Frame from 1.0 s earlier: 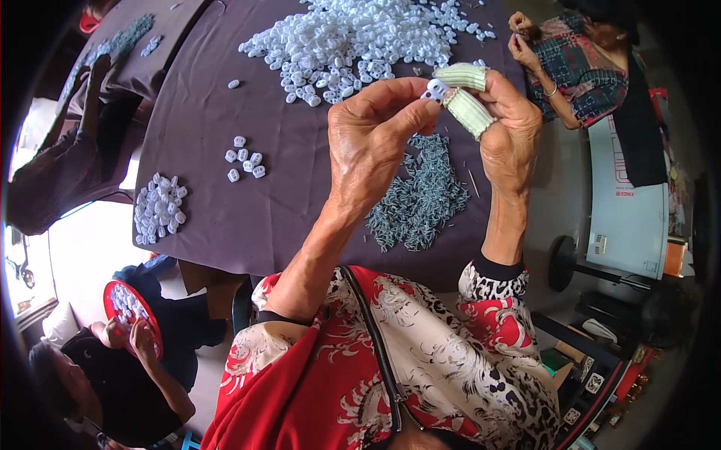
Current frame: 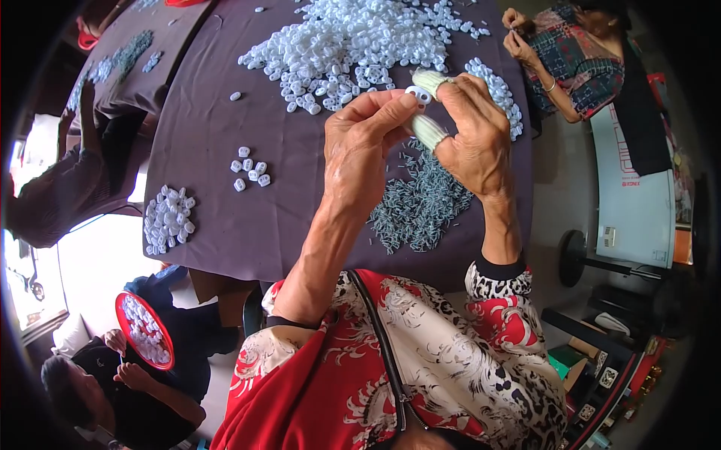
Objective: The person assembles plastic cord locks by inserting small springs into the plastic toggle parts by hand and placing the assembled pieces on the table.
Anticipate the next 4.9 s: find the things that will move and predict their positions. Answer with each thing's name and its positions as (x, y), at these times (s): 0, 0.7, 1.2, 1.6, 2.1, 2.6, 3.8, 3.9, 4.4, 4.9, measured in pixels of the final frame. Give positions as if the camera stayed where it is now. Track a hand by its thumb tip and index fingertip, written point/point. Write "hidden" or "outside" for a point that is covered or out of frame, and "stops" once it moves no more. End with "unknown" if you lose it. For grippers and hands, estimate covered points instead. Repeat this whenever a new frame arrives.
white plastic cord lock: (419, 97) (432, 99) (427, 104) (425, 104) (428, 112) (430, 109) (398, 110) (398, 109) (396, 107) (273, 160)
left hand: (406, 96)/(412, 98) (413, 99)/(419, 98) (409, 101)/(416, 101) (409, 103)/(417, 102) (412, 108)/(419, 111) (417, 106)/(424, 108) (411, 105)/(427, 107) (412, 106)/(425, 108) (409, 107)/(419, 109) (275, 159)/(275, 159)
right hand: (427, 115)/(430, 83) (429, 121)/(435, 91) (436, 121)/(434, 96) (442, 121)/(435, 97) (438, 129)/(434, 105) (438, 133)/(440, 102) (453, 109)/(443, 107) (451, 109)/(442, 107) (440, 108)/(434, 110) (403, 123)/(399, 118)

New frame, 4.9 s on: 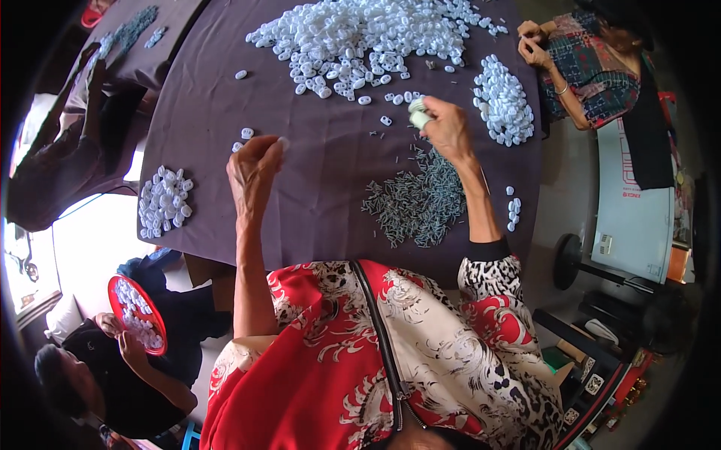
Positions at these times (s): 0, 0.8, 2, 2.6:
white plastic cord lock: (282, 144) (265, 168) stops
white plastic cord lock: hidden (388, 109) (443, 93) (459, 100)
left hand: (281, 142)/(280, 142) (381, 104)/(381, 102) (446, 99)/(446, 91) (461, 105)/(462, 98)
right hand: (416, 115)/(412, 109) (392, 115)/(389, 105) (471, 111)/(460, 80) (490, 108)/(486, 68)

